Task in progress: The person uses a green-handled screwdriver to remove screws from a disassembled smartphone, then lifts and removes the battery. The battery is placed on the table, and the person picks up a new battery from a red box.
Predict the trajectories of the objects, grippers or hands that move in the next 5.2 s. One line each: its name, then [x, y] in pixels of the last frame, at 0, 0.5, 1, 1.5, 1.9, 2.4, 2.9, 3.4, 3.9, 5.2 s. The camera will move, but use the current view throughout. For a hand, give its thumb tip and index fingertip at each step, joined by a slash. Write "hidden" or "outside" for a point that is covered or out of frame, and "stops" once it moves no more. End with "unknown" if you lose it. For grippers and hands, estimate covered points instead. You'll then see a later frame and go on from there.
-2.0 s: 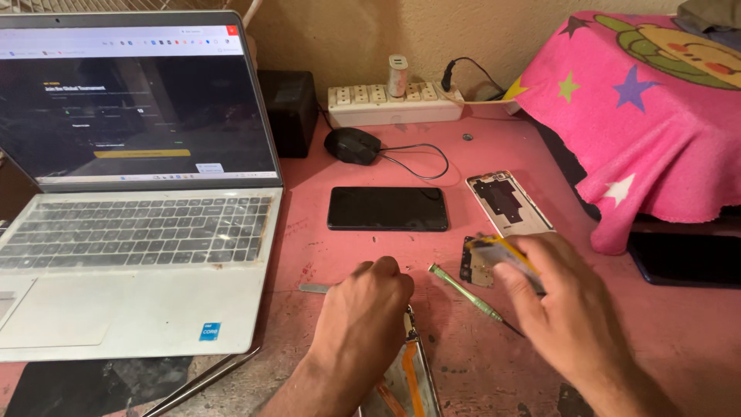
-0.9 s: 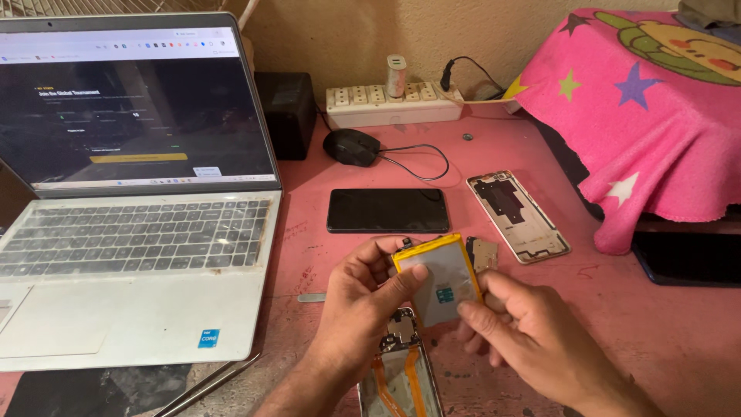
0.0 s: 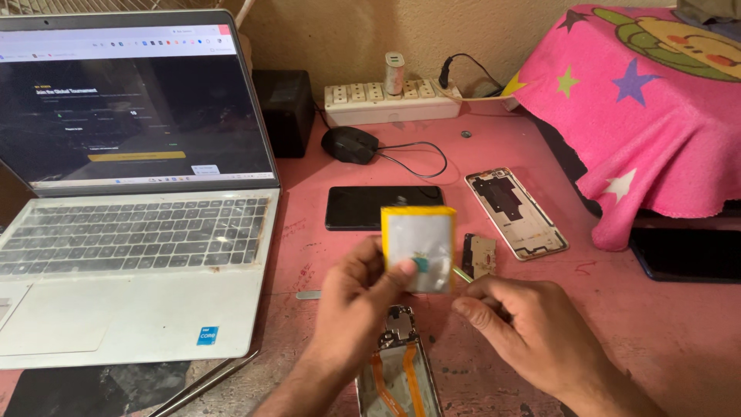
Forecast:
silver phone battery with yellow edges and teal sticker: [418, 248] [342, 220] [345, 210] [347, 247] [297, 243] [292, 241] [286, 241] [317, 223] [349, 222] [323, 218]
left hand: [411, 265]/[415, 255] [348, 244]/[344, 223] [356, 240]/[341, 209] [329, 253]/[382, 227] [283, 243]/[324, 216] [279, 250]/[310, 220] [273, 249]/[303, 218] [297, 232]/[296, 204] [311, 229]/[319, 211] [296, 219]/[306, 198]
right hand: [456, 307]/[466, 298] [449, 335]/[453, 310] [451, 340]/[454, 307] [456, 340]/[457, 317] [453, 339]/[456, 311] [453, 338]/[453, 308] [454, 340]/[451, 310] [451, 341]/[451, 311] stops

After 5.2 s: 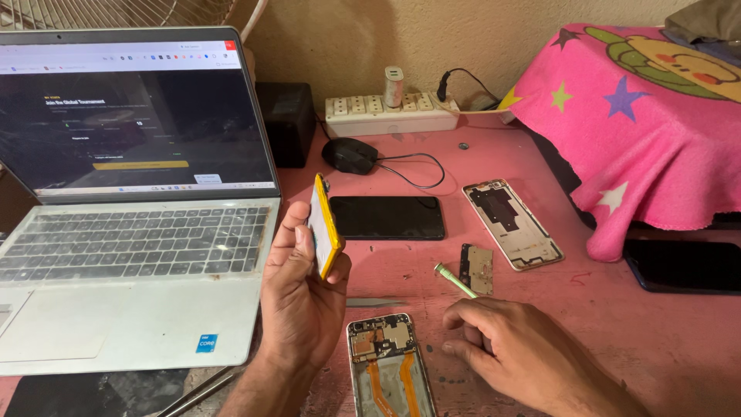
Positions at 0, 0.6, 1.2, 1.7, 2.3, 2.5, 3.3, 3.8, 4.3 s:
silver phone battery with yellow edges and teal sticker: [324, 227] [346, 226] [343, 229] [325, 222] [323, 222] [318, 222] [323, 217] stops
left hand: [298, 227]/[308, 208] [324, 235]/[329, 219] [354, 260]/[338, 225] [337, 260]/[318, 234] [357, 262]/[340, 239] [356, 261]/[342, 239] [365, 267]/[352, 248] [348, 261]/[342, 244] [264, 260]/[176, 236]

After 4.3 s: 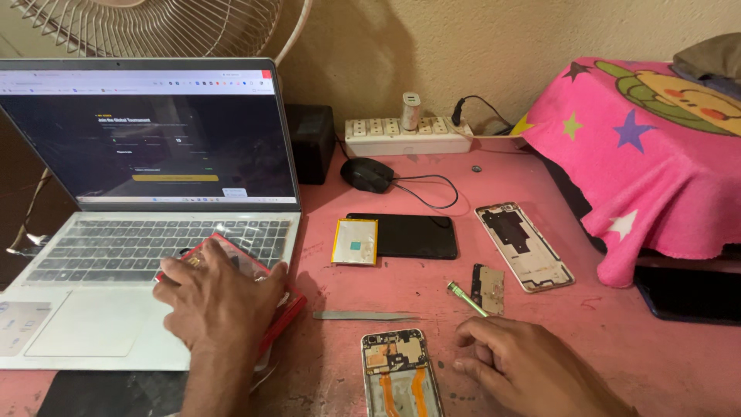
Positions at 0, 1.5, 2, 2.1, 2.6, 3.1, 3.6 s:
red and black battery box: [232, 290] [489, 295] [483, 300] [485, 303] [490, 301] [476, 295] [469, 318]
left hand: [285, 268]/[204, 241] [426, 315]/[446, 281] [459, 299]/[424, 217] [462, 304]/[430, 224] [453, 315]/[442, 269] [441, 305]/[393, 210] [434, 312]/[395, 226]
right hand: [460, 366]/[466, 342] [549, 325]/[508, 267] [535, 355]/[518, 289] [532, 360]/[516, 296] [543, 337]/[530, 277] [537, 301]/[527, 252] [521, 298]/[506, 259]

